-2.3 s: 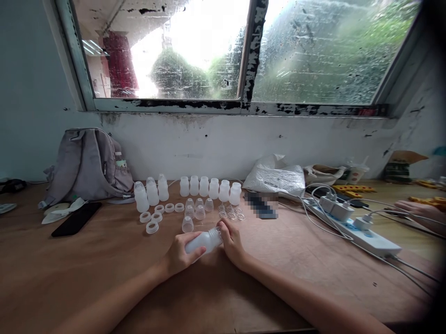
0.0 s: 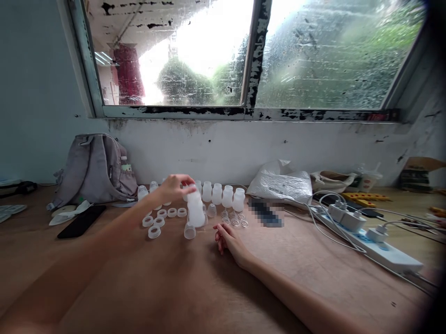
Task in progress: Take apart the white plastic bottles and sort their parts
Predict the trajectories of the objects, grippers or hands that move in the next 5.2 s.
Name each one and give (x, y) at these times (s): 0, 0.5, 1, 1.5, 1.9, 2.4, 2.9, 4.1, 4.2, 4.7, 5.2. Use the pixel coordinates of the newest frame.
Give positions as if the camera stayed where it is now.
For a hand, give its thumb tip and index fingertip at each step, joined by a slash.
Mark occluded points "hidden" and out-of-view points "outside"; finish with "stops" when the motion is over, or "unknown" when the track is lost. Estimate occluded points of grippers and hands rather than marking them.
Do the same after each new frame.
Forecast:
white plastic baby bottle: (196, 208) (176, 188) stops
white plastic screw ring: (154, 232) (154, 232) (154, 232) (154, 232) (157, 229) (187, 233) (205, 246) (205, 247) (207, 244) (212, 245) (213, 246)
clear silicone nipple: (226, 219) (226, 219) (226, 219) (226, 220) (227, 221) (206, 247) (210, 241) (204, 244) (206, 243) (211, 245) (206, 243)
left hand: (196, 189)/(195, 186) (180, 176)/(178, 175) (179, 180)/(177, 177) (176, 207)/(177, 206) (164, 231)/(157, 233) (183, 241)/(184, 239) (205, 251)/(212, 238) (200, 232)/(204, 233) (201, 234)/(206, 235) (210, 254)/(209, 243) (207, 242)/(205, 231)
right hand: (219, 225)/(215, 230) (219, 225)/(215, 231) (219, 225)/(214, 231) (221, 223)/(221, 228) (228, 221)/(229, 215) (207, 250)/(205, 245) (217, 240)/(211, 236) (208, 246)/(208, 243) (210, 243)/(211, 241) (214, 242)/(215, 239) (210, 242)/(212, 237)

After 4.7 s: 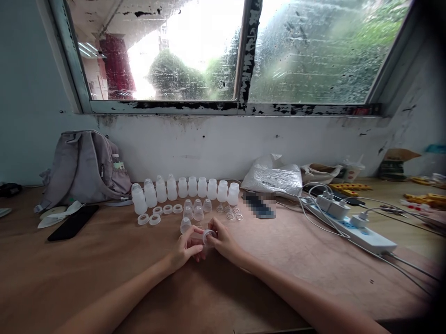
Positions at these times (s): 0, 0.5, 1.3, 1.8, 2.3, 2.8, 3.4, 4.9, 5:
white plastic baby bottle: (183, 187) (183, 187) (183, 187) (183, 186) (212, 227) (207, 228) (207, 229) (210, 229) (210, 228)
white plastic screw ring: (208, 238) (209, 239) (166, 207) (170, 209) (183, 218) (191, 222) (195, 227) stops
clear silicone nipple: (207, 238) (203, 237) hidden hidden hidden hidden (188, 228) hidden hidden
left hand: (207, 247)/(205, 237) (203, 236)/(201, 225) (166, 208)/(165, 207) (169, 210)/(166, 210) (180, 218)/(180, 215) (186, 226)/(188, 220) (189, 228)/(189, 225) (189, 227)/(191, 227) (190, 230)/(193, 229)
right hand: (210, 236)/(211, 233) (206, 236)/(208, 231) (189, 186)/(187, 179) (188, 183)/(189, 182) (214, 219)/(217, 209) (205, 239)/(203, 217) (212, 234)/(207, 221) stops

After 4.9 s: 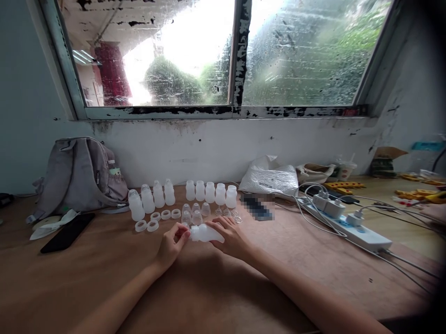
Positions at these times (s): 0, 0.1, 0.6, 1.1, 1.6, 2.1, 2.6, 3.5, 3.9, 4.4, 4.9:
white plastic baby bottle: (208, 234) (209, 233) (209, 237) (209, 237) (210, 239) (210, 244) (219, 228) (216, 231) (214, 234) (213, 235) (213, 239)
white plastic screw ring: (194, 233) (196, 231) (194, 235) (195, 236) (196, 237) (196, 243) (205, 217) (201, 227) (199, 233) (197, 234) (198, 239)
clear plastic bottle cap: (184, 231) (184, 231) (184, 231) (184, 231) (184, 231) (184, 231) (184, 231) (177, 224) (187, 230) (189, 233) (190, 239)
clear silicone nipple: hidden hidden (187, 235) (188, 237) (189, 239) (189, 242) (199, 214) (195, 225) (194, 232) hidden hidden
left hand: (188, 233)/(189, 233) (189, 237)/(191, 235) (192, 241)/(191, 229) (195, 249)/(195, 230) (198, 242)/(198, 235) (198, 245)/(196, 244) (164, 220)/(163, 221) (180, 224)/(179, 217) (188, 236)/(187, 226) (190, 237)/(190, 228) (192, 243)/(191, 232)
right hand: (211, 241)/(205, 224) (211, 240)/(206, 224) (210, 242)/(203, 225) (211, 245)/(204, 226) (210, 250)/(204, 227) (212, 257)/(205, 242) (217, 222)/(216, 225) (216, 225)/(213, 225) (213, 232)/(211, 230) (212, 235)/(210, 230) (213, 237)/(210, 233)

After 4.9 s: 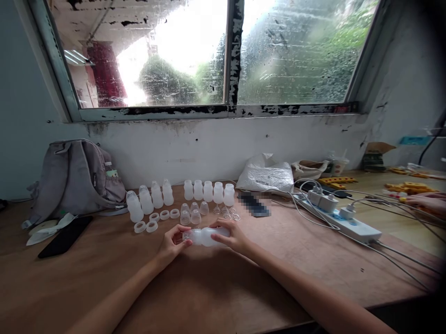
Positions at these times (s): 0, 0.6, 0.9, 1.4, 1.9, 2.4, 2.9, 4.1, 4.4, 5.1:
white plastic baby bottle: (211, 237) (208, 240) (202, 231) (184, 182) (178, 191) stops
white plastic screw ring: (197, 237) (195, 237) (193, 216) hidden hidden hidden hidden hidden hidden hidden
white plastic screw ring: (174, 213) (174, 213) (174, 213) (174, 213) (174, 213) (174, 213) (173, 215) (198, 243) stops
clear plastic bottle cap: (189, 237) (187, 236) (189, 212) hidden hidden hidden hidden hidden hidden hidden
clear silicone nipple: (227, 215) (227, 215) (227, 215) (227, 215) (227, 215) (227, 215) (227, 217) (204, 235) (199, 240) (200, 239)
left hand: (191, 241)/(190, 231) (192, 242)/(191, 231) (190, 219)/(188, 202) (186, 167)/(182, 164) (181, 181)/(177, 178) (179, 181)/(178, 176) (175, 219)/(175, 216) (203, 250)/(202, 235) (204, 252)/(202, 235) (199, 234)/(200, 237)
right hand: (211, 234)/(209, 230) (215, 232)/(209, 232) (203, 239)/(201, 220) (212, 222)/(211, 212) (212, 225)/(208, 217) (213, 225)/(209, 219) (227, 215)/(229, 208) (209, 236)/(203, 229) (209, 236)/(203, 230) (210, 240)/(201, 231)

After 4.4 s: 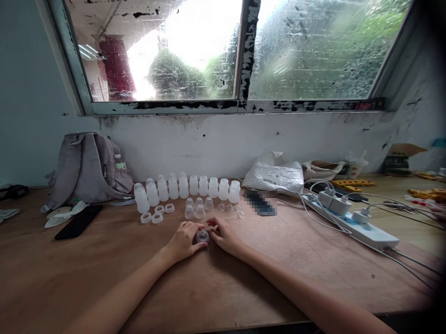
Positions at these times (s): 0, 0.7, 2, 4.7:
white plastic screw ring: (202, 237) (204, 235) (211, 226) (199, 227)
clear silicone nipple: (203, 234) (204, 233) (211, 224) (199, 223)
left hand: (207, 245)/(206, 229) (203, 228)/(204, 231) (280, 332)/(313, 333) (192, 229)/(200, 227)

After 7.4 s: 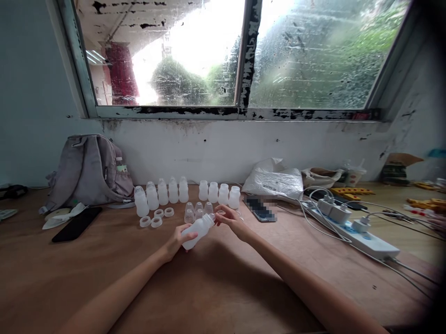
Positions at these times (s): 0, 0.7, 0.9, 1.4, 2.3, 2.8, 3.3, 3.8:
white plastic baby bottle: (197, 233) (197, 237) (198, 236) (199, 236) (203, 231) (210, 221) (210, 219) (208, 228)
white plastic screw ring: (208, 221) (210, 227) (210, 226) (210, 228) (200, 217) (210, 209) (204, 207) (194, 222)
clear plastic bottle cap: (189, 217) (189, 217) (189, 217) (189, 217) (189, 217) (189, 217) (179, 216) (185, 219)
clear silicone nipple: (213, 217) (214, 223) (215, 223) (208, 218) (199, 208) (210, 203) (200, 201) (189, 220)
left hand: (197, 231)/(199, 233) (200, 235)/(202, 237) (199, 233)/(203, 236) (203, 247)/(204, 230) (201, 241)/(205, 227) (190, 229)/(191, 212) (180, 214)/(179, 207) (182, 216)/(182, 211)
right hand: (216, 214)/(214, 212) (215, 217)/(225, 227) (215, 223)/(211, 220) (212, 224)/(208, 224) (202, 237)/(198, 226) (208, 229)/(209, 218) (213, 221)/(212, 213) (209, 229)/(206, 223)

